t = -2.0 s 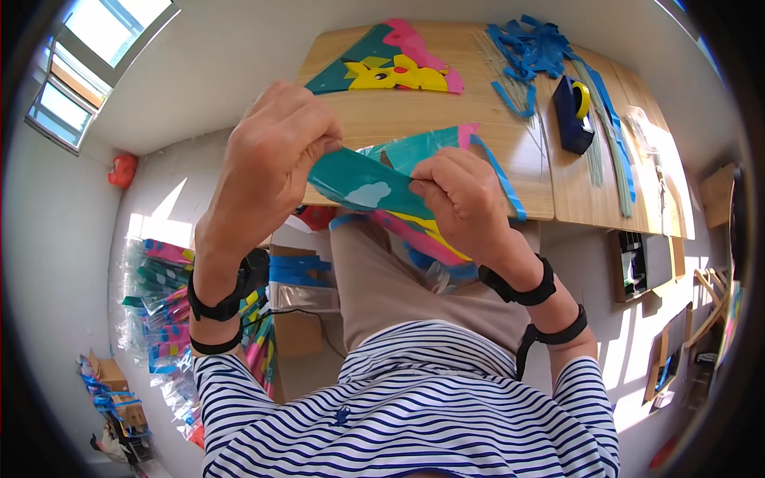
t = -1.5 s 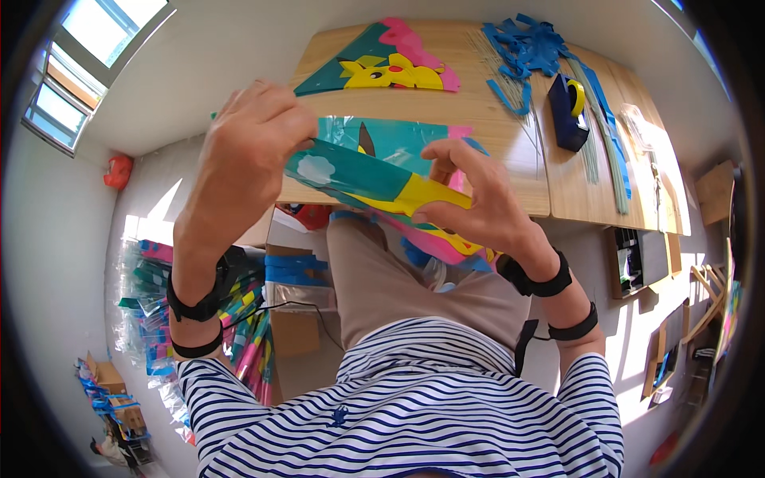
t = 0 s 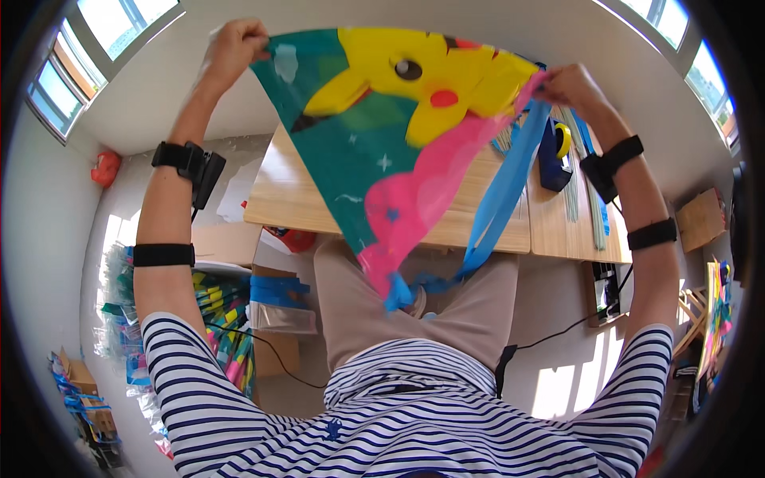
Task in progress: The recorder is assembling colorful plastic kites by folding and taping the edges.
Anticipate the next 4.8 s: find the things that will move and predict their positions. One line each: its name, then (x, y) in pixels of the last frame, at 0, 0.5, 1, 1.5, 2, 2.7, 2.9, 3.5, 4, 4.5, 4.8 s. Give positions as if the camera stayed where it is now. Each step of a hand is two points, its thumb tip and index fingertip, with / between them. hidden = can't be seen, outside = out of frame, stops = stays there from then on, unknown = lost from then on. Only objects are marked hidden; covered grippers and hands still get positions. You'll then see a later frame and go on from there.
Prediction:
Pikachu plastic kite with blue tails: (388, 134) (400, 139) (407, 143) (406, 138) (412, 140) (407, 142) (406, 145) (411, 153) (410, 165) (403, 164) (403, 164)
left hand: (262, 29)/(264, 32) outside (333, 181)/(334, 179) (334, 182)/(335, 180) (338, 184)/(338, 182) (336, 184)/(336, 182) (339, 187)/(339, 185) (338, 194)/(339, 195) (336, 210)/(340, 206) (339, 224)/(338, 208) (332, 227)/(326, 207)
right hand: (552, 73)/(546, 74) (572, 6)/outside (508, 169)/(507, 168) (499, 163)/(499, 147) (429, 224)/(436, 200) (423, 221)/(429, 204) (414, 291)/(413, 275) (421, 212)/(423, 195) (399, 240)/(399, 211) stops

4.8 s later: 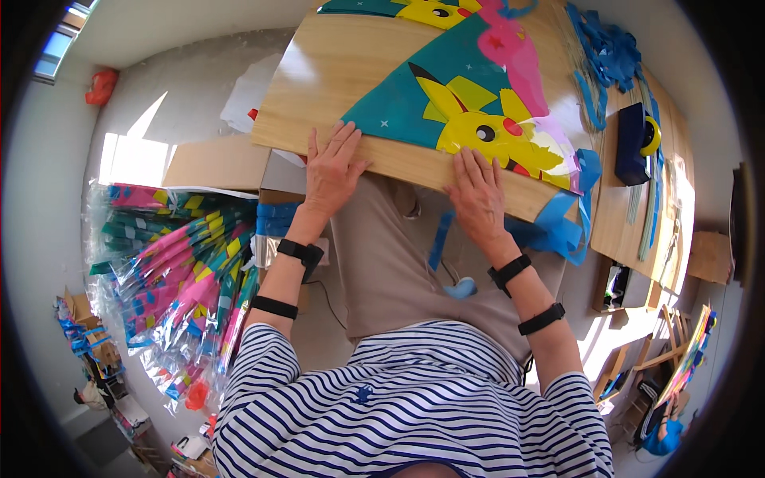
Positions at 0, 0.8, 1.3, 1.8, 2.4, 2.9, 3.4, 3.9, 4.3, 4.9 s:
Pikachu plastic kite with blue tails: (472, 96) (476, 102) (483, 97) (489, 101) (485, 97) (490, 95) (496, 102) (501, 105) (488, 100) (486, 101)
left hand: (364, 160)/(358, 132) (444, 174)/(452, 151) (445, 173)/(447, 150) (489, 181)/(497, 166) (490, 161)/(494, 158) (488, 155)/(494, 153) (480, 161)/(486, 159) (481, 167)/(487, 164) (477, 169)/(485, 164) (478, 175)/(486, 169)
right hand: (449, 188)/(459, 155) (444, 189)/(456, 156) (512, 201)/(532, 175) (531, 211)/(541, 200) (526, 188)/(516, 184) (592, 155)/(585, 151) (659, 200)/(653, 194) (735, 230)/(723, 232) (690, 188)/(691, 200) (521, 222)/(546, 188)

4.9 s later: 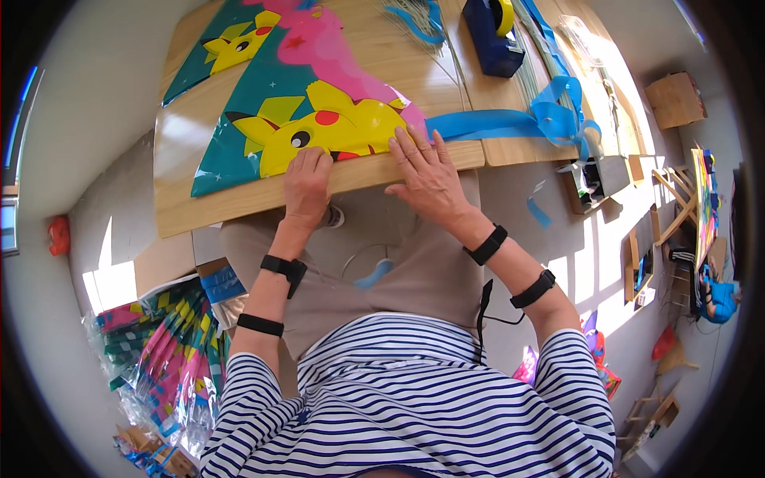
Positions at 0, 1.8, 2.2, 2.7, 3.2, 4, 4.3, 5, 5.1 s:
left hand: (327, 169)/(329, 160) (405, 148)/(411, 136) (410, 151)/(416, 138) (408, 152)/(413, 136) (411, 156)/(414, 138) (400, 142)/(403, 137) (402, 144)/(404, 138) (409, 158)/(411, 143) (410, 159)/(411, 145)
right hand: (391, 188)/(396, 141) (415, 175)/(418, 143) (486, 141)/(486, 133) (584, 141)/(582, 135) (609, 43)/(618, 27) (450, 131)/(438, 130) (472, 103)/(458, 99) (575, 127)/(569, 120) (607, 141)/(602, 133)

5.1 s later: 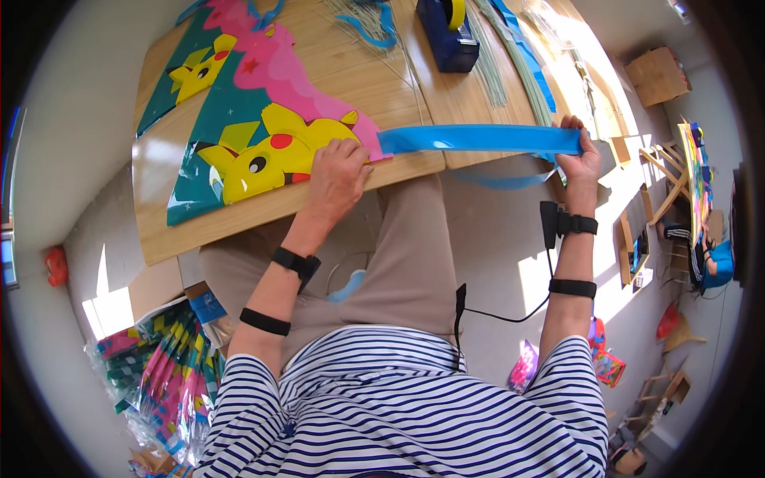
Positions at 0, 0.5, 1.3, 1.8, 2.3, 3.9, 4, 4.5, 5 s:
Pikachu plastic kite with blue tails: (250, 125) (249, 127) (241, 124) (246, 125) (250, 125) (283, 118) (279, 118) (254, 125) (254, 125)
left hand: (369, 169)/(367, 155) (373, 164)/(363, 137) (240, 131)/(256, 120) (225, 152)/(240, 145) (168, 178)/(175, 175) (111, 256)/(104, 258) (134, 215)/(129, 210) (206, 196)/(199, 186) (207, 197)/(198, 190)
right hand: (584, 127)/(578, 119) (625, 66)/(610, 58) (229, 223)/(224, 199) (318, 185)/(320, 143) (362, 182)/(371, 135) unknown

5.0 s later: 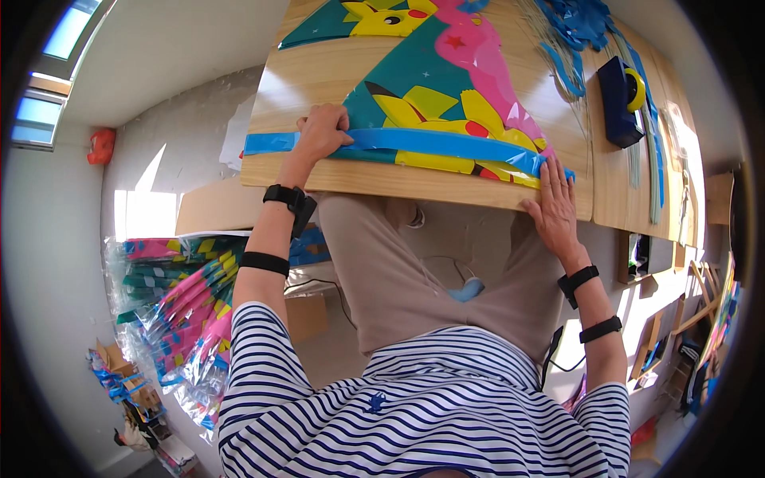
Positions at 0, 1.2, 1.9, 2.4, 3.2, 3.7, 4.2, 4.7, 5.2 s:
left hand: (349, 142)/(342, 131) (344, 143)/(340, 134) (340, 142)/(334, 135) (339, 138)/(330, 132) (332, 145)/(333, 136) (331, 147)/(323, 143) (331, 146)/(322, 139) stops
right hand: (527, 199)/(546, 163) (527, 200)/(546, 163) (550, 187)/(563, 160) (553, 178)/(558, 156) (551, 182)/(556, 156) (550, 182)/(556, 156) (569, 172)/(572, 157) (562, 178)/(564, 166) (562, 178)/(567, 176)

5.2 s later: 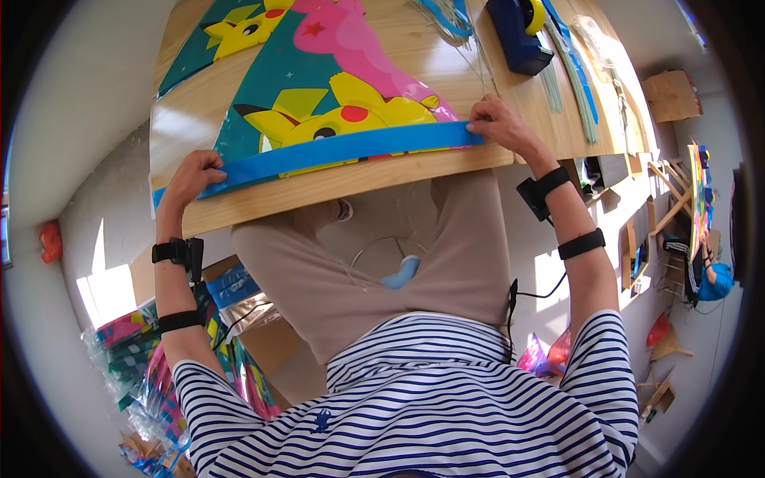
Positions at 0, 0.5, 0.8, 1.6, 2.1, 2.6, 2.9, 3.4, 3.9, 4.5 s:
left hand: (220, 178)/(213, 175) (221, 176)/(211, 172) (222, 177)/(210, 173) (226, 181)/(220, 174) (231, 183)/(223, 176) (230, 172)/(231, 165) (244, 179)/(245, 172) (280, 169)/(246, 175) stops
right hand: (470, 127)/(476, 124) (470, 125)/(475, 125) (470, 128)/(474, 126) (473, 126)/(475, 123) (476, 129)/(477, 125) (476, 129)/(476, 124) (472, 128)/(472, 123) (471, 124)/(474, 118) (324, 211)/(319, 160) (389, 185)/(407, 131)

